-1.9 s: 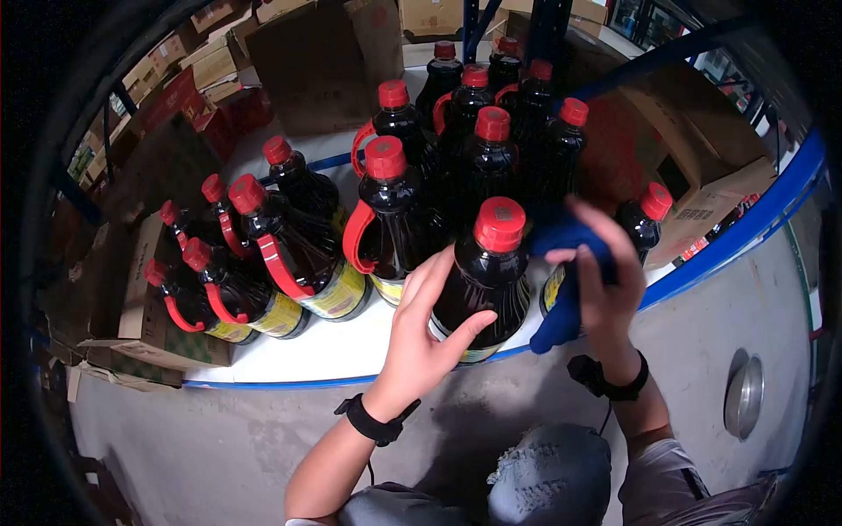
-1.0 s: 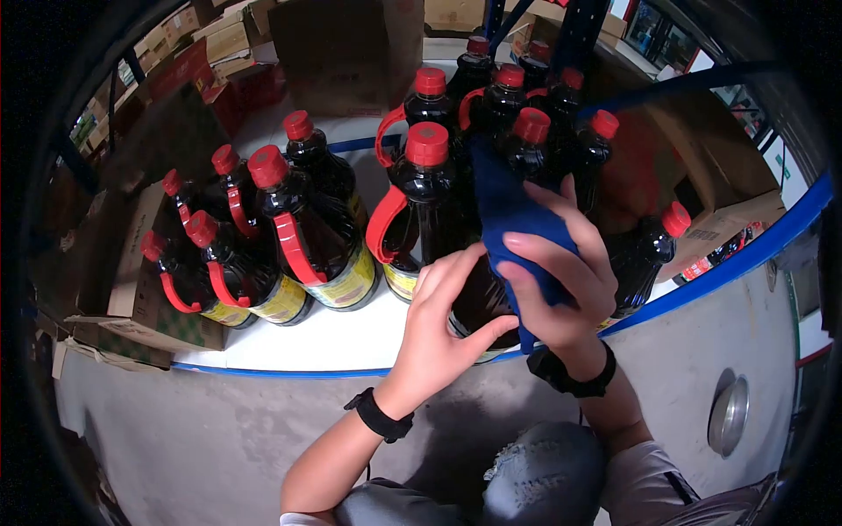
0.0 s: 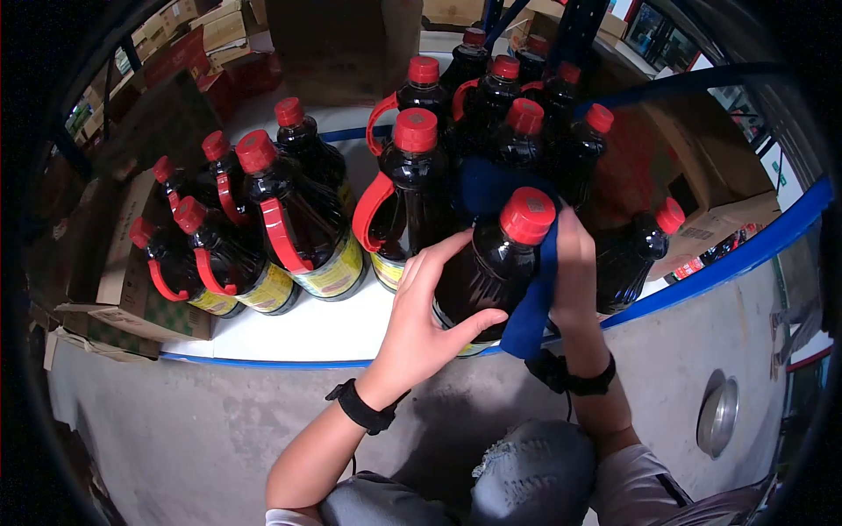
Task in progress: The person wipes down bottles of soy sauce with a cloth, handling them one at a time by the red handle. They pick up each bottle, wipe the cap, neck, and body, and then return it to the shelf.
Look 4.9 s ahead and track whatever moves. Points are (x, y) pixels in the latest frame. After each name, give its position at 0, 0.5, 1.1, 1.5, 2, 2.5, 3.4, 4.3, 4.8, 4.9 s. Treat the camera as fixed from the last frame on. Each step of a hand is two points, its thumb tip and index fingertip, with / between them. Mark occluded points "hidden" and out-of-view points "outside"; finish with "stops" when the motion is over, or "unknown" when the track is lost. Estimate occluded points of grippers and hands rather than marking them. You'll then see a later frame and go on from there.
blue cloth: (537, 263) (455, 261) (459, 363) (501, 273) (466, 356) (454, 290) (460, 310) (473, 285) (415, 298) (480, 297)
left hand: (502, 317)/(470, 237) (484, 308)/(454, 228) (434, 280)/(451, 233) (391, 252)/(455, 233) (388, 258)/(452, 236) (323, 274)/(368, 252) (470, 337)/(453, 270) (479, 325)/(477, 286) (423, 312)/(402, 283) (476, 327)/(481, 278)
right hand: (555, 219)/(543, 191) (487, 304)/(472, 271) (489, 377)/(467, 369) (505, 319)/(483, 300) (482, 372)/(464, 369) (465, 331)/(444, 311) (547, 319)/(533, 304) (497, 296)/(500, 233) stops

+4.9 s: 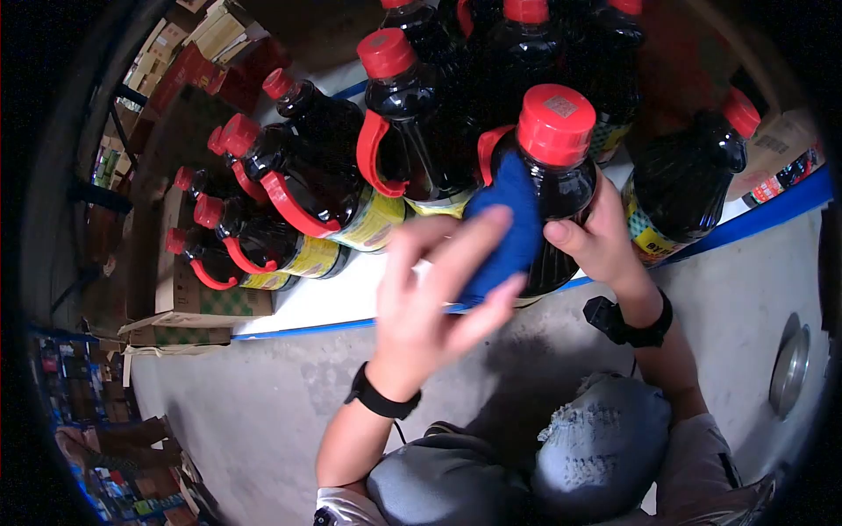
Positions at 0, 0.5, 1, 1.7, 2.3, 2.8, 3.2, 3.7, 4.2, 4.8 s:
blue cloth: (504, 237) (480, 301) (501, 297) (489, 290) (508, 300) (538, 248) (488, 286) (532, 240) (488, 296) (436, 354)
soy sauce bottle with red cap and handle: (539, 213) (529, 208) (530, 207) (534, 205) (532, 204) (602, 219) (599, 236) (615, 254) (559, 319) (547, 318)
left hand: (510, 273)/(495, 213) (491, 311)/(474, 295) (515, 314)/(505, 282) (491, 307)/(490, 279) (512, 322)/(519, 298) (530, 284)/(536, 230) (486, 263)/(481, 232) (554, 265)/(562, 226) (464, 328)/(445, 334) (425, 361)/(434, 329)
right hand: (534, 234)/(532, 155) (536, 232)/(535, 152) (531, 234)/(533, 155) (531, 228)/(535, 153) (524, 237)/(534, 158) (633, 241)/(571, 155) (653, 240)/(572, 154) (641, 200)/(613, 134) (546, 341)/(523, 296) (505, 331)/(506, 301)

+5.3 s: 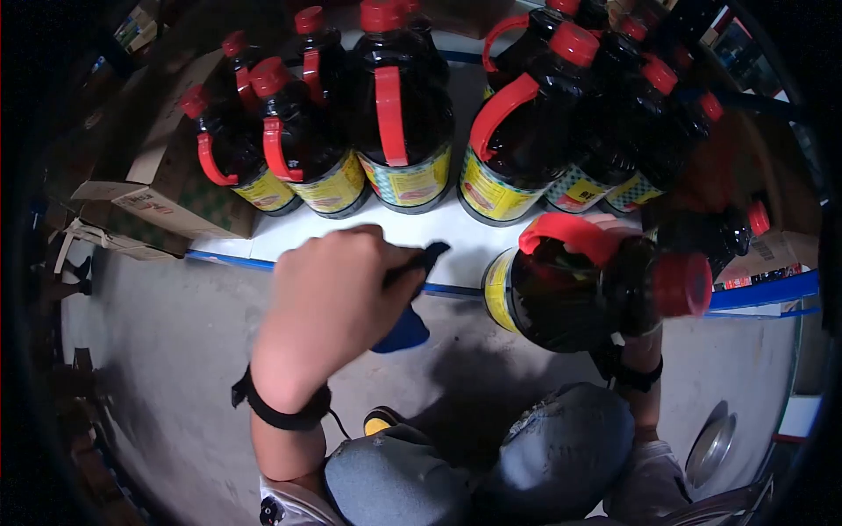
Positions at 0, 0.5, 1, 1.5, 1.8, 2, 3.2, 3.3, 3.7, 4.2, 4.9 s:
blue cloth: (401, 309) (258, 202) (227, 223) (252, 241) (239, 224) (237, 233) (584, 225) (592, 233) (624, 235) (647, 197) (548, 270)
soy sauce bottle with red cap and handle: (579, 287) (519, 273) (358, 214) (369, 232) (395, 216) (373, 203) (328, 191) stops
soy sauce bottle with red cap and handle: (526, 134) (526, 134) (526, 134) (526, 134) (526, 134) (526, 134) (526, 134) (529, 128) (531, 157) (539, 182) (535, 177)
left hand: (408, 280)/(407, 258) (229, 165)/(221, 134) (197, 198)/(188, 168) (220, 208)/(217, 184) (208, 193)/(203, 168) (205, 198)/(198, 173) (512, 155)/(483, 105) (515, 139)/(491, 112) (535, 167)/(533, 187) (518, 188)/(525, 224) (515, 207)/(495, 209)
right hand: (622, 281)/(593, 243) (522, 321)/(518, 220) (336, 218)/(365, 134) (430, 293)/(468, 156) (411, 308)/(441, 221) (395, 294)/(431, 211) (572, 241)/(597, 208) (583, 246)/(604, 214) (614, 244)/(633, 222) (642, 204)/(671, 189) (553, 293)/(531, 281)

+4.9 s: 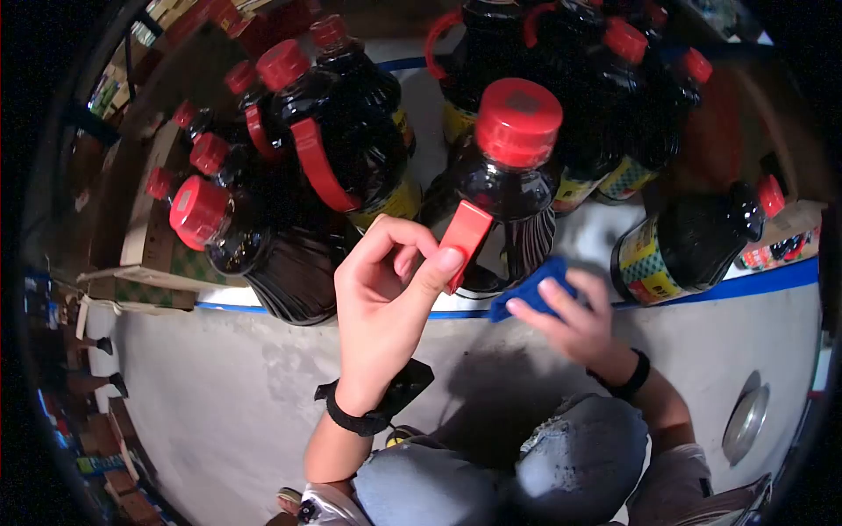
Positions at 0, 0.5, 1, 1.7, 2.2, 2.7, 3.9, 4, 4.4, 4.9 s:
blue cloth: (533, 289) (522, 254) (492, 312) (516, 295) (547, 267) (500, 307) (521, 253) (517, 275) (558, 278) (505, 337)
soy sauce bottle with red cap and handle: (493, 197) (497, 195) (500, 204) (505, 199) (508, 189) (493, 200) (490, 190) (491, 191) (490, 193) (498, 187)
left hand: (456, 251)/(436, 256) (447, 260)/(433, 254) (447, 265)/(436, 257) (451, 257)/(444, 252) (456, 259)/(443, 257) (448, 262)/(437, 256) (444, 259)/(432, 256) (447, 261)/(434, 258) (450, 259)/(433, 248) (454, 256)/(423, 230)
right hand: (542, 312)/(513, 306) (527, 281)/(482, 268) (511, 332)/(483, 327) (508, 309)/(506, 311) (552, 273)/(528, 263) (508, 336)/(477, 328) (498, 298)/(483, 275) (495, 314)/(485, 289) (602, 312)/(558, 250) (510, 353)/(500, 260)

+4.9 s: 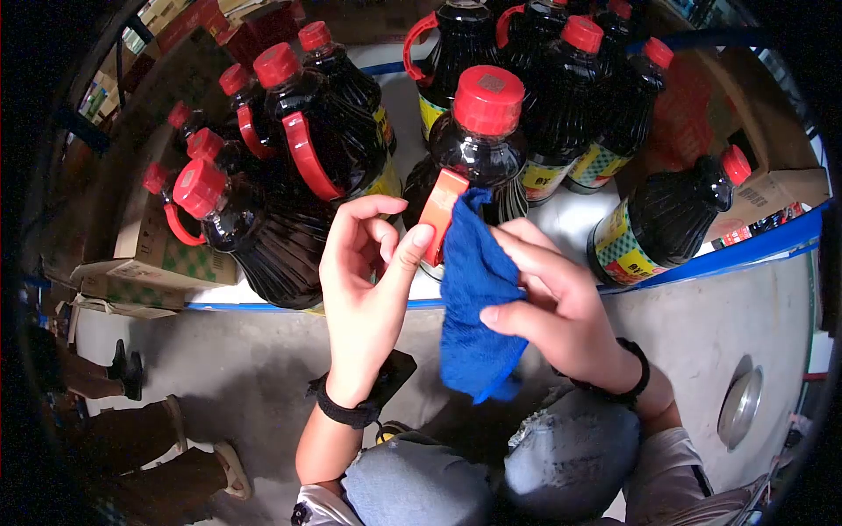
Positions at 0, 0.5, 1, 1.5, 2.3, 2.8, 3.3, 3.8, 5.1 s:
blue cloth: (480, 300) (465, 277) (501, 213) (534, 272) (518, 284) (476, 260) (496, 275) (548, 252) (561, 297)
soy sauce bottle with red cap and handle: (470, 171) (473, 178) (468, 174) (472, 183) (449, 230) (414, 245) (409, 266) (407, 285) (496, 329)
left hand: (430, 229)/(401, 208) (423, 230)/(409, 216) (415, 230)/(434, 249) (471, 247)/(442, 229) (345, 234)/(372, 279) (300, 289)/(338, 240) (367, 310)/(327, 261) (354, 304)/(330, 278) (462, 438)/(418, 385)
right hand: (486, 316)/(472, 228) (503, 313)/(472, 266) (520, 253)/(478, 222) (554, 286)/(529, 258) (535, 312)/(508, 302) (485, 303)/(469, 281) (514, 315)/(488, 278) (563, 266)/(547, 213) (577, 322)/(546, 320)

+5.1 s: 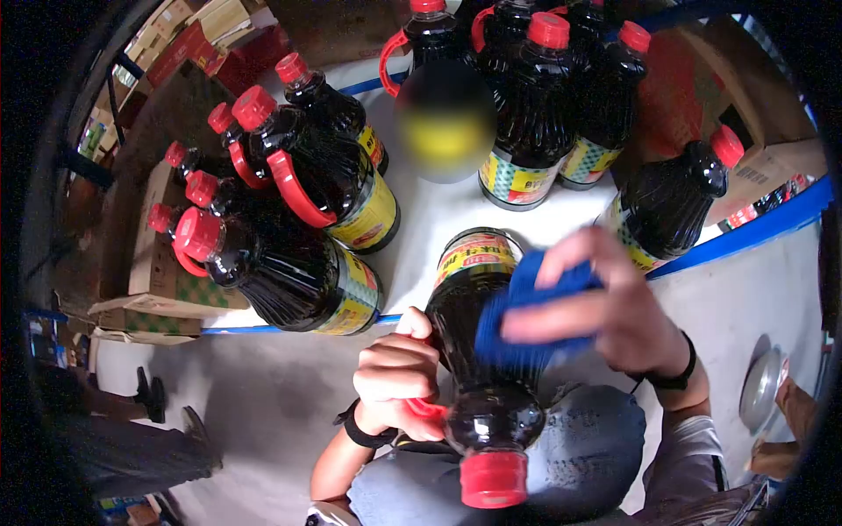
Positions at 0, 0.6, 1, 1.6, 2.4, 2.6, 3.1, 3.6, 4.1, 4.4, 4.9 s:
blue cloth: (539, 309) (563, 311) (517, 305) (497, 295) (500, 268) (510, 240) (486, 432) (546, 258) (452, 366) (506, 247) (556, 201)
soy sauce bottle with red cap and handle: (483, 342) (506, 351) (521, 356) (517, 360) (522, 357) (515, 355) (496, 340) (500, 351) (482, 325) (472, 301) (459, 235)
left hand: (450, 448)/(414, 398) (506, 455)/(448, 416) (509, 455)/(484, 417) (512, 454)/(478, 410) (501, 469)/(476, 413) (490, 473)/(475, 407) (478, 422)/(444, 391) (478, 453)/(434, 382) (438, 331)/(412, 344) (449, 349)/(424, 333) (423, 278)/(435, 282)
right hand: (559, 333)/(523, 334) (581, 343)/(535, 341) (560, 320)/(502, 328) (536, 301)/(497, 322) (529, 266)/(491, 269) (526, 249)/(509, 238) (535, 460)/(495, 460) (564, 247)/(552, 230) (564, 421)/(451, 334) (519, 364)/(510, 231) (575, 207)/(552, 164)

